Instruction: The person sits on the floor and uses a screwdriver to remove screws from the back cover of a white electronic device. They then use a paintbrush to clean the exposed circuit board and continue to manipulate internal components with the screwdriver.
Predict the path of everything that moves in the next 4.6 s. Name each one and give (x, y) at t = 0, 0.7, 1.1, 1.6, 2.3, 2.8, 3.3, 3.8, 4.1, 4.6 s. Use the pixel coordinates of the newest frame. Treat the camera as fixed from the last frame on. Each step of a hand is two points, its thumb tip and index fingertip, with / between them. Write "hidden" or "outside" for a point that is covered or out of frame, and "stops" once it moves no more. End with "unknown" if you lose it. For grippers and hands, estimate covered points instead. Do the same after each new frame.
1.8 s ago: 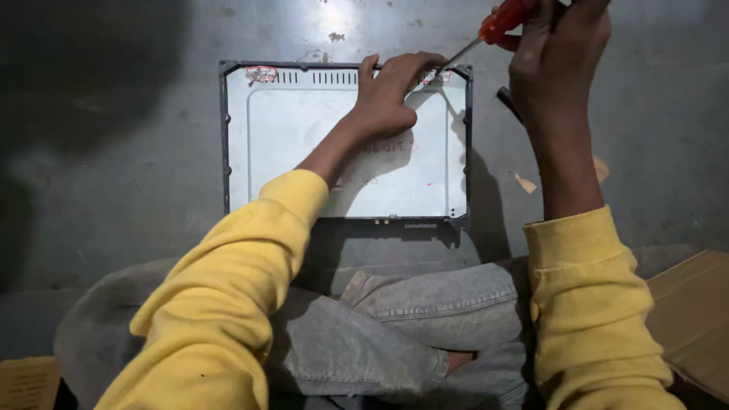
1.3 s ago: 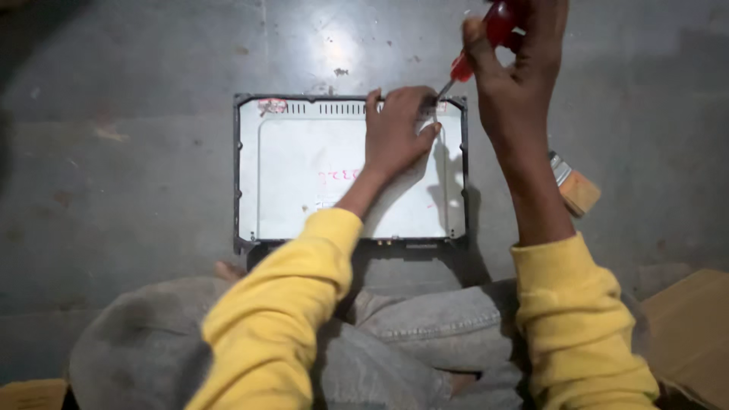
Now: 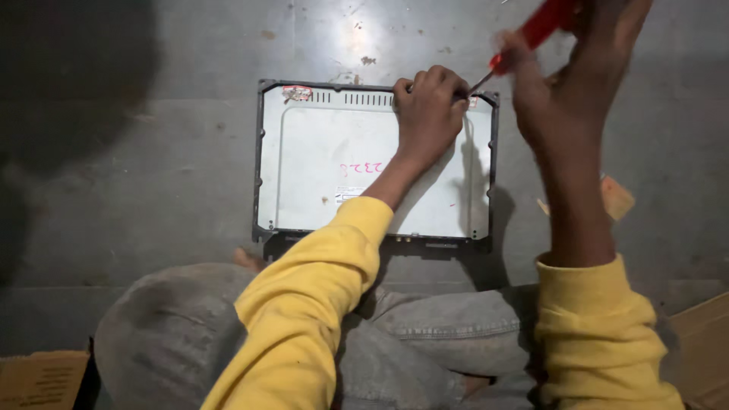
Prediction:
red-handled screwdriver: (518, 46) (566, 35) (544, 51) (541, 48) (529, 55) (524, 52) (508, 53) (510, 55) (510, 53) (504, 49)
right hand: (529, 43)/outside (632, 47)/(637, 16) (587, 47)/(600, 12) (584, 44)/(599, 13) (566, 54)/(583, 22) (559, 45)/(571, 13) (540, 46)/(554, 13) (531, 44)/(567, 8) (539, 45)/(560, 14) (544, 29)/outside

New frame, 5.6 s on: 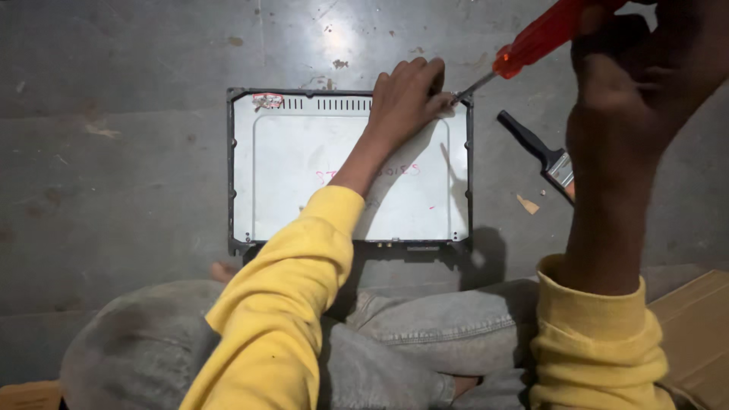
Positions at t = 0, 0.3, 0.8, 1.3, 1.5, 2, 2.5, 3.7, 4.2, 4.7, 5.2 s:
red-handled screwdriver: (529, 48) (531, 50) (525, 52) (571, 54) (585, 74) (494, 119) (421, 155) (412, 156) (393, 171) (407, 152) (398, 154)
white metal cover plate: (350, 169) (350, 169) (350, 169) (350, 169) (350, 171) (431, 137) (472, 130) (431, 152) stops
black device chassis with circuit board: (350, 172) (350, 172) (350, 172) (350, 172) (350, 174) (433, 141) (474, 133) (433, 154) stops
left hand: (452, 100)/(438, 85) (445, 104)/(444, 96) (453, 111)/(435, 99) (321, 87)/(282, 61) (292, 151)/(215, 138) (355, 125)/(311, 108) (419, 151)/(365, 85) (419, 157)/(369, 93) (404, 159)/(366, 109) (394, 162)/(415, 144) (395, 174)/(416, 147)
right hand: (602, 39)/(605, 4) (602, 41)/(603, 6) (597, 35)/(591, 10) (682, 5)/outside outside (591, 101)/(571, 87) (462, 130)/(464, 102) (422, 126)/(447, 111) (395, 169)/(391, 137) (405, 157)/(415, 113) (403, 164)/(391, 131)

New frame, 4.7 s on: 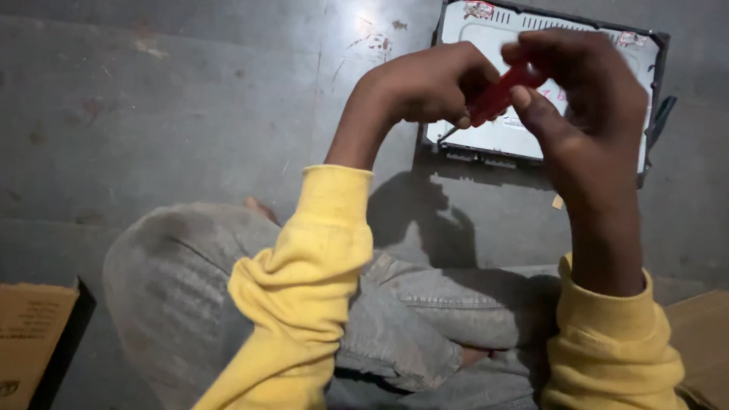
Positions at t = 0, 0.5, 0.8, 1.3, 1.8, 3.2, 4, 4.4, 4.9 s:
red-handled screwdriver: (487, 102) (483, 100) (483, 99) (478, 87) (484, 102) (491, 96) (485, 97) (493, 98) (566, 70)
left hand: (459, 118)/(483, 104) (464, 127)/(491, 103) (473, 130)/(500, 90) (485, 131)/(498, 84) (484, 137)/(482, 87) (494, 132)/(506, 58) (429, 115)/(431, 119) (441, 111)/(438, 102) (436, 123)/(439, 118)
right hand: (506, 94)/(528, 49) (499, 103)/(502, 62) (493, 99)/(506, 66) (499, 90)/(508, 56) (478, 93)/(501, 63) (503, 78)/(527, 48) (475, 109)/(507, 55) (499, 94)/(526, 44) (573, 72)/(642, 27)

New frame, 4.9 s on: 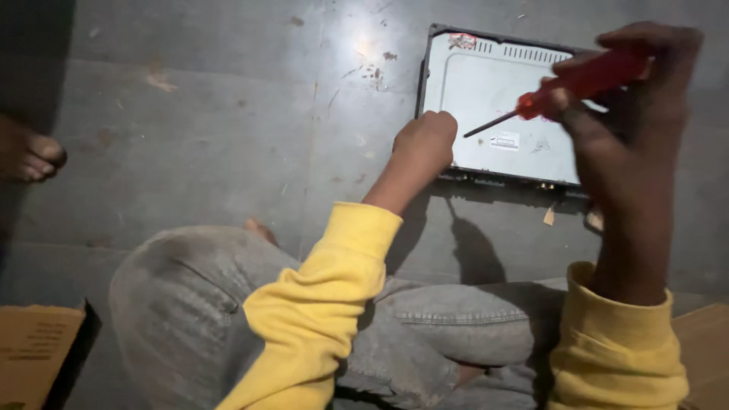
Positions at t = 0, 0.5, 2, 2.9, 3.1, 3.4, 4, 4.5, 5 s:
red-handled screwdriver: (550, 97) outside (593, 116) (569, 151) (634, 164) (651, 196) (639, 187) (623, 186) (623, 183)
white metal cover plate: (524, 110) (548, 112) (535, 111) stops
black device chassis with circuit board: (524, 114) (547, 116) (534, 115) stops
left hand: (437, 144)/(440, 139) (441, 152)/(439, 121) (436, 154)/(439, 150) (409, 93)/(406, 91) (383, 99)/(362, 79) (414, 117)/(412, 122) (428, 116)/(407, 102) (436, 124)/(407, 103) (435, 117)/(409, 98)
right hand: (557, 98)/(615, 58) outside (576, 67)/(599, 45) (520, 85)/(525, 76) (627, 74)/(626, 73) (713, 100)/(708, 114) (698, 97)/(698, 110) (672, 97)/(674, 110) (667, 96)/(669, 106)

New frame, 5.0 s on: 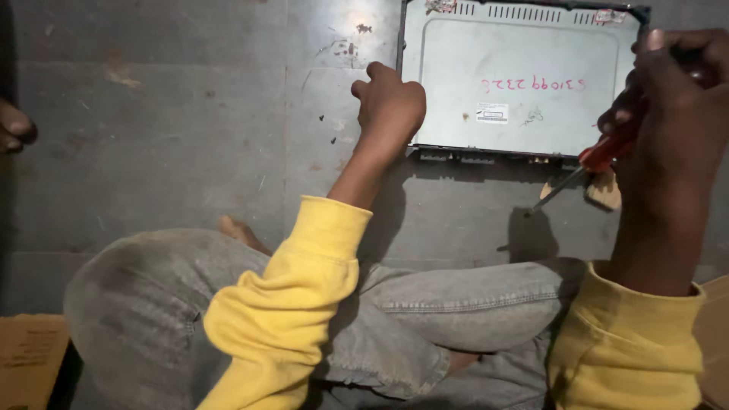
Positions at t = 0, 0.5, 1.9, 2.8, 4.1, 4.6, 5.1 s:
red-handled screwdriver: (604, 153) (601, 154) (650, 123) (679, 131) (512, 176) (475, 228) (478, 218)
left hand: (404, 96)/(378, 78) (406, 92)/(371, 72) (426, 128)/(444, 116) (436, 190)/(446, 179) (435, 144)/(458, 125) (428, 145)/(457, 120) (439, 151)/(462, 121)
right hand: (647, 49)/(650, 61) (647, 47)/(650, 63) outside outside (525, 167)/(548, 166) (476, 239)/(482, 220) (480, 233)/(488, 215)

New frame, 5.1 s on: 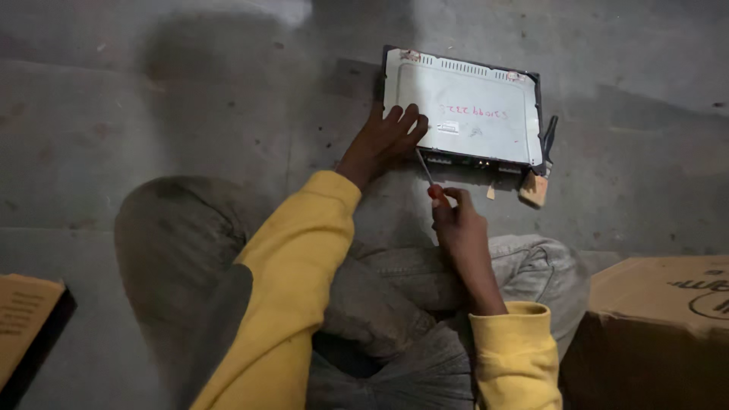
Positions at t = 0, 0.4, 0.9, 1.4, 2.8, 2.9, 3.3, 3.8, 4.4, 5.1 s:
red-handled screwdriver: (435, 192) (431, 192) (413, 178) (406, 174) (568, 183) (568, 179) (549, 164) (545, 159) (540, 144) (497, 110)
white metal cover plate: (461, 107) (461, 107) (462, 99) (470, 101) (290, 21) (255, 12) (201, 57) (218, 66) stops
black device chassis with circuit board: (461, 112) (461, 112) (461, 112) (461, 112) (461, 112) (461, 112) (461, 112) (464, 113) (447, 117) (450, 116)
left hand: (407, 145)/(422, 118) (409, 137)/(425, 116) (375, 101)/(368, 100) (398, 112)/(388, 98) (298, 14)/(303, 12) (248, 27)/(264, 25) (251, 68)/(251, 78) (382, 123)/(363, 103) (360, 112)/(361, 107) (370, 112)/(368, 110)
right hand: (436, 201)/(442, 192) (425, 200)/(435, 187) (400, 172)/(411, 179) (395, 167)/(406, 175) (588, 154)/(580, 158) (579, 157)/(577, 157) (549, 151)/(556, 153) (548, 152)/(550, 152) (528, 142)/(550, 132) (508, 117)/(538, 96)

